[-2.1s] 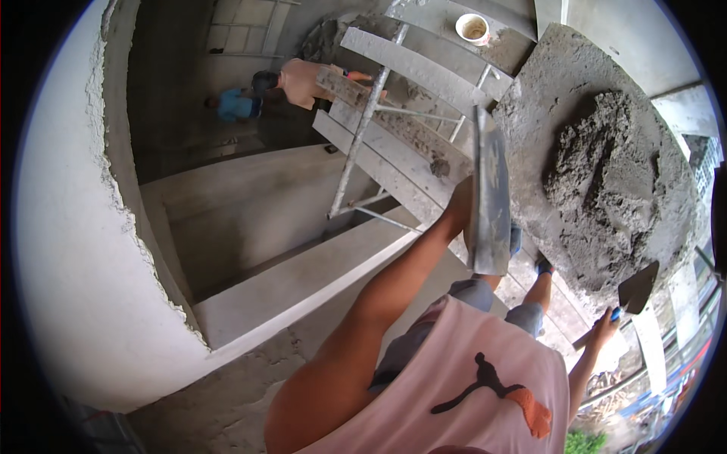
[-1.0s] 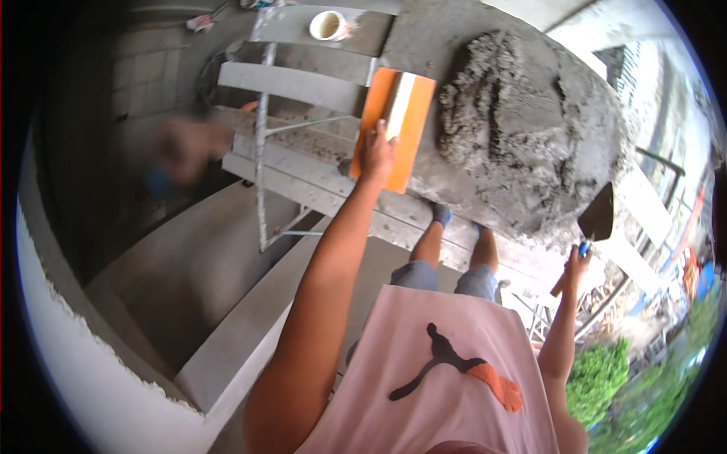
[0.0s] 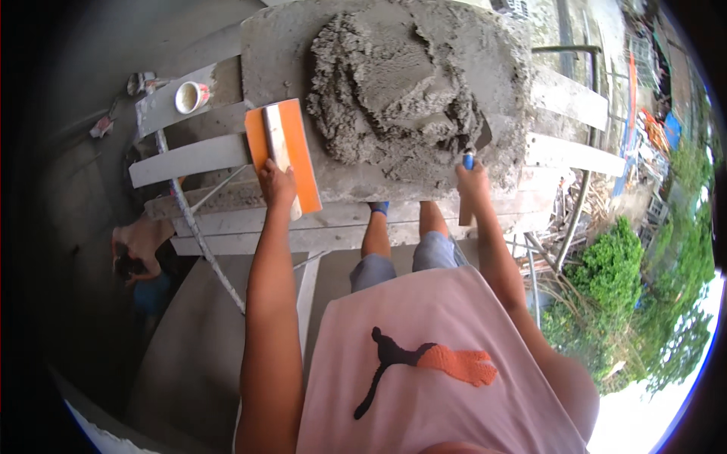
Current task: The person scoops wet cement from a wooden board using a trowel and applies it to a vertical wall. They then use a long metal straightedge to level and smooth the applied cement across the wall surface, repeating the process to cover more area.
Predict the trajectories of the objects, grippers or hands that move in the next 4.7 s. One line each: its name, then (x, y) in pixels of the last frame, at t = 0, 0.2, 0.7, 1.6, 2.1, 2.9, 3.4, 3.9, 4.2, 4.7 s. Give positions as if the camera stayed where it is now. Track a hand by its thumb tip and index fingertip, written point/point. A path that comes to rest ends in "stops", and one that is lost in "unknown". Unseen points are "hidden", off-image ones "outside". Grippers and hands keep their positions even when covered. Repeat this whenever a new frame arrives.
pointed trowel with blue and wood handle: (471, 153) (461, 146) (501, 149) (427, 173) (424, 130) (439, 214) (425, 165) (475, 111) (426, 157) (360, 174)
right hand: (461, 165)/(466, 167) (450, 162)/(456, 166) (490, 182)/(497, 180) (416, 179)/(418, 184) (410, 154)/(429, 140) (461, 227)/(463, 221) (430, 178)/(441, 171) (477, 145)/(485, 134) (452, 192)/(457, 179) (371, 186)/(379, 184)

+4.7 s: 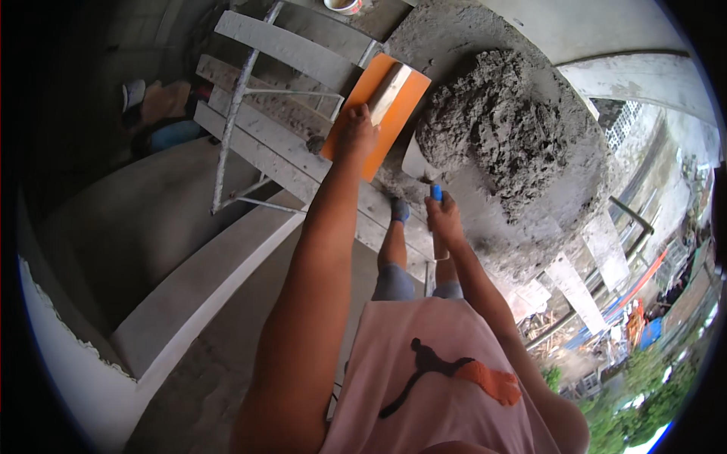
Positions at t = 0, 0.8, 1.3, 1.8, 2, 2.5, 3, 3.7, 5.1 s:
pointed trowel with blue and wood handle: (432, 184) (546, 230) (523, 213) (514, 212) (514, 212) (514, 212) hidden hidden hidden
long metal straightedge: outside outside outside outside outside outside outside outside (233, 418)
left hand: (379, 129)/(362, 106) (384, 129)/(368, 110) (387, 127)/(371, 105) (382, 165)/(361, 145) (363, 240)/(347, 224) (374, 306)/(371, 306) (396, 308)/(400, 307) (428, 405)/(457, 404) (230, 422)/(241, 429)
right hand: (429, 199)/(434, 202) (559, 239)/(544, 237) (520, 233)/(532, 220) (532, 253)/(552, 237) (519, 278)/(542, 257) (480, 277)/(481, 249) (396, 256)/(369, 237) (289, 276)/(270, 271) (225, 444)/(213, 437)

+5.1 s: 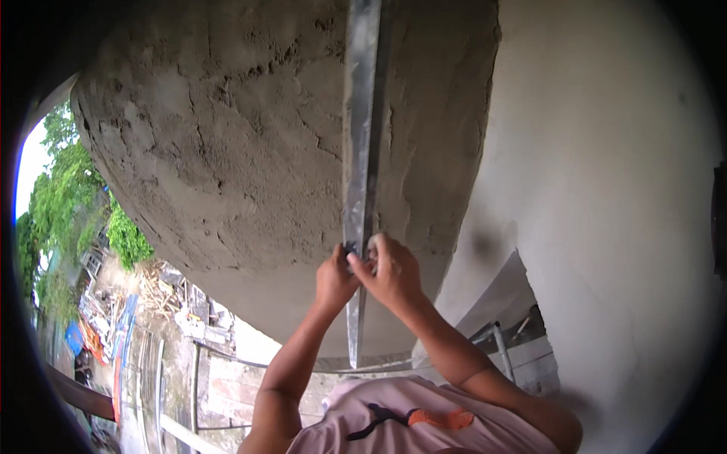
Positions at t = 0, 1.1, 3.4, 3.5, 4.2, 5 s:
long metal straightedge: (360, 170) (423, 210) (477, 180) (473, 170) (476, 133) (431, 256)
left hand: (369, 264)/(348, 253) (395, 278)/(413, 273) (405, 281)/(412, 281) (407, 283)/(412, 283) (394, 272)/(399, 268) (395, 277)/(407, 273)
right hand: (354, 258)/(376, 252) (403, 191)/(419, 195) (419, 219)/(432, 216) (421, 220)/(433, 219) (398, 197)/(414, 195) (393, 306)/(405, 296)

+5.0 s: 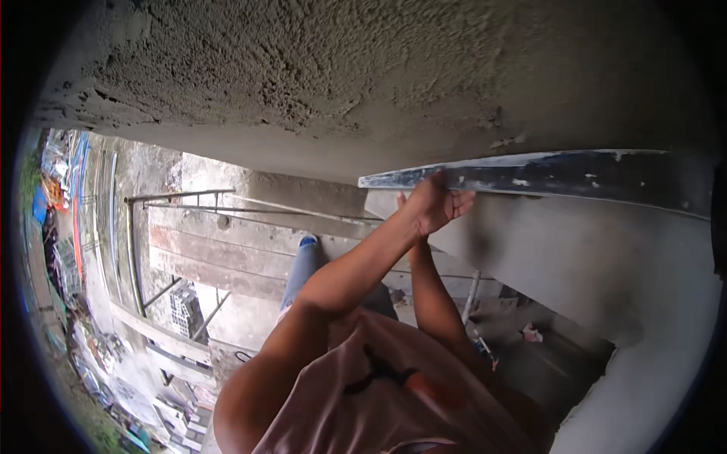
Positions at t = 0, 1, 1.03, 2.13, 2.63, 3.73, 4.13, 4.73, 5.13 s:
long metal straightedge: (511, 176) (462, 145) (466, 142) (560, 123) (498, 157) (469, 168) (494, 153) (466, 159) (484, 157)
left hand: (440, 171)/(463, 178) (373, 173)/(383, 177) (375, 172)/(383, 175) (386, 168)/(397, 174) (389, 174)/(400, 177) (387, 174)/(400, 180) (386, 170)/(399, 182) (381, 171)/(393, 177) (381, 170)/(393, 176)
right hand: (407, 194)/(427, 186) (416, 163)/(441, 170) (414, 162)/(439, 170) (432, 163)/(458, 174) (435, 166)/(466, 180) (420, 168)/(445, 181) (412, 166)/(434, 175) (449, 159)/(485, 176) (448, 160)/(478, 176)

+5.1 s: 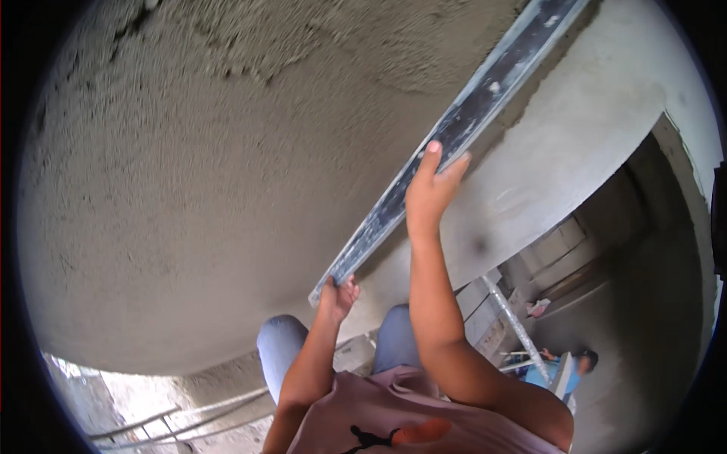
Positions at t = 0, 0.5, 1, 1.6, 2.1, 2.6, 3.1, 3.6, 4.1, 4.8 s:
long metal straightedge: (437, 150) (437, 155) (396, 208) (460, 136) (467, 66) (470, 70) (450, 93) (433, 91) (421, 69) (439, 77)
left hand: (328, 274)/(345, 271) (329, 273)/(345, 269) (329, 275)/(347, 273) (336, 278)/(348, 276) (320, 275)/(335, 273) (323, 275)/(336, 274) (320, 276)/(336, 274) (317, 276)/(334, 274) stops
right hand: (434, 145)/(462, 151) (433, 145)/(465, 153) (427, 153)/(448, 152) (425, 176)/(443, 177) (405, 172)/(427, 170) (410, 176)/(432, 175) (410, 174)/(429, 174) (404, 174)/(423, 172) (396, 173)/(414, 172) (401, 170)/(421, 165)

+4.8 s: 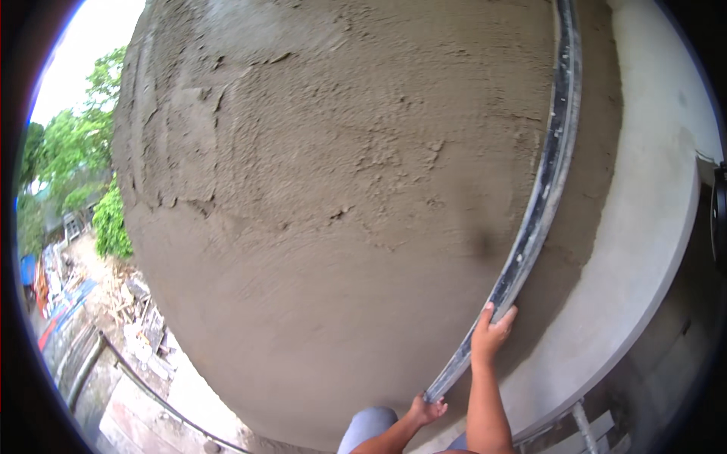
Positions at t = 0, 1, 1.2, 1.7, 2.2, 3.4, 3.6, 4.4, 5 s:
long metal straightedge: (536, 227) (542, 235) (493, 165) (317, 57) outside outside (142, 4) outside outside
left hand: (422, 392)/(441, 393) (412, 403)/(414, 408) (409, 362)/(410, 364) outside outside (100, 350)/(76, 315) (114, 393)/(80, 337) (109, 387)/(107, 373) (152, 348)/(168, 371)
right hand: (490, 305)/(510, 302) (494, 328)/(508, 318) (480, 330)/(498, 312) (425, 358)/(445, 301) outside/(314, 354) unknown

